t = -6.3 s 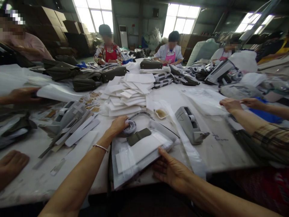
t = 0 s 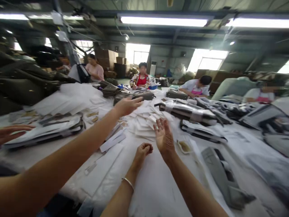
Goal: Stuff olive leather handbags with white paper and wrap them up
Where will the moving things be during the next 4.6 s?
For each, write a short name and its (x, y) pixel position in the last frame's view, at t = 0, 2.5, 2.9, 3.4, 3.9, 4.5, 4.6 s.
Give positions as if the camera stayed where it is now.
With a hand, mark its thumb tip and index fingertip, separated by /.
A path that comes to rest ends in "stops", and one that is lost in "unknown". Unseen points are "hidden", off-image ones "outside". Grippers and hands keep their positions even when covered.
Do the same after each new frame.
olive handbag in a clear plastic sleeve: (187, 112) (203, 126) stops
olive leather handbag with gold clasp: (123, 98) (123, 98) (123, 98) (124, 100) (125, 91) (150, 108) (157, 126)
left hand: (150, 141)/(151, 143) (142, 131)/(144, 132) (132, 104)/(133, 101) (127, 103)/(129, 104) (120, 82)/(121, 79) (127, 89)/(128, 84) (131, 104)/(133, 99)
right hand: (166, 122)/(165, 119) (147, 129)/(145, 133) (140, 138)/(141, 145) unknown

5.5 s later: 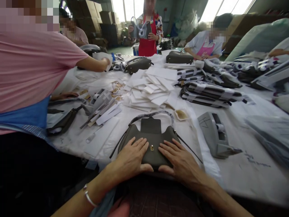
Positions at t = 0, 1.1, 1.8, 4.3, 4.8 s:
olive leather handbag with gold clasp: (151, 146) (150, 138) (152, 141) (152, 132) (152, 132)
white wrapping sheet: hidden hidden (164, 71) (155, 72) (153, 75)
left hand: (154, 169)/(151, 145) (137, 152)/(140, 141) (146, 150)/(150, 144) unknown
right hand: (161, 164)/(160, 148) (157, 158)/(152, 139) (162, 152)/(152, 144) (154, 77)/(155, 76) (157, 82)/(158, 83)

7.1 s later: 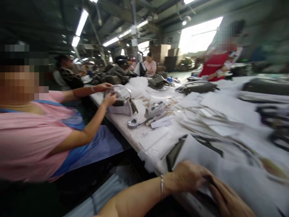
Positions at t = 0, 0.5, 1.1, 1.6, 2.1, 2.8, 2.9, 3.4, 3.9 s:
olive leather handbag with gold clasp: (199, 172) (206, 168) (206, 169) (205, 171) (208, 170) (205, 170) (206, 168) (201, 167) (204, 171)
white wrapping sheet: (212, 166) (215, 167) (214, 166) (210, 169) (211, 172) (204, 175) (204, 174) (199, 172) (202, 178)
left hand: (208, 182)/(212, 177) (203, 178)/(207, 179) (210, 180)/(204, 171) (208, 185)/(206, 165) (188, 148)/(186, 142) (200, 155)/(198, 154) (201, 155)/(198, 154) (202, 152)/(195, 152) (202, 152)/(196, 152)
right hand: (210, 190)/(203, 171) (211, 183)/(205, 173) (211, 175)/(203, 173) (206, 177)/(204, 171) (211, 173)/(207, 173) (209, 157)/(211, 161) (207, 156)/(210, 161) (207, 151)/(210, 158) (218, 149)/(224, 144)

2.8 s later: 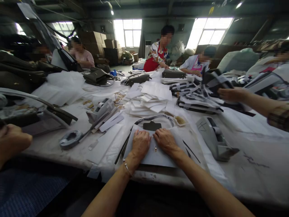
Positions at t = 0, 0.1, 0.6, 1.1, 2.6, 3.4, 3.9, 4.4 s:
left hand: (149, 137)/(148, 137) (150, 137)/(148, 137) (150, 133)/(146, 136) (150, 133)/(146, 135) (144, 137)/(150, 133) (160, 169)/(160, 156) (159, 168)/(159, 157) (157, 165)/(159, 157)
right hand: (155, 135)/(156, 136) (153, 134)/(156, 137) (153, 131)/(156, 134) (158, 126)/(161, 120) (152, 144)/(151, 140) (157, 148)/(152, 141) (155, 152)/(153, 154) (158, 149)/(156, 153)

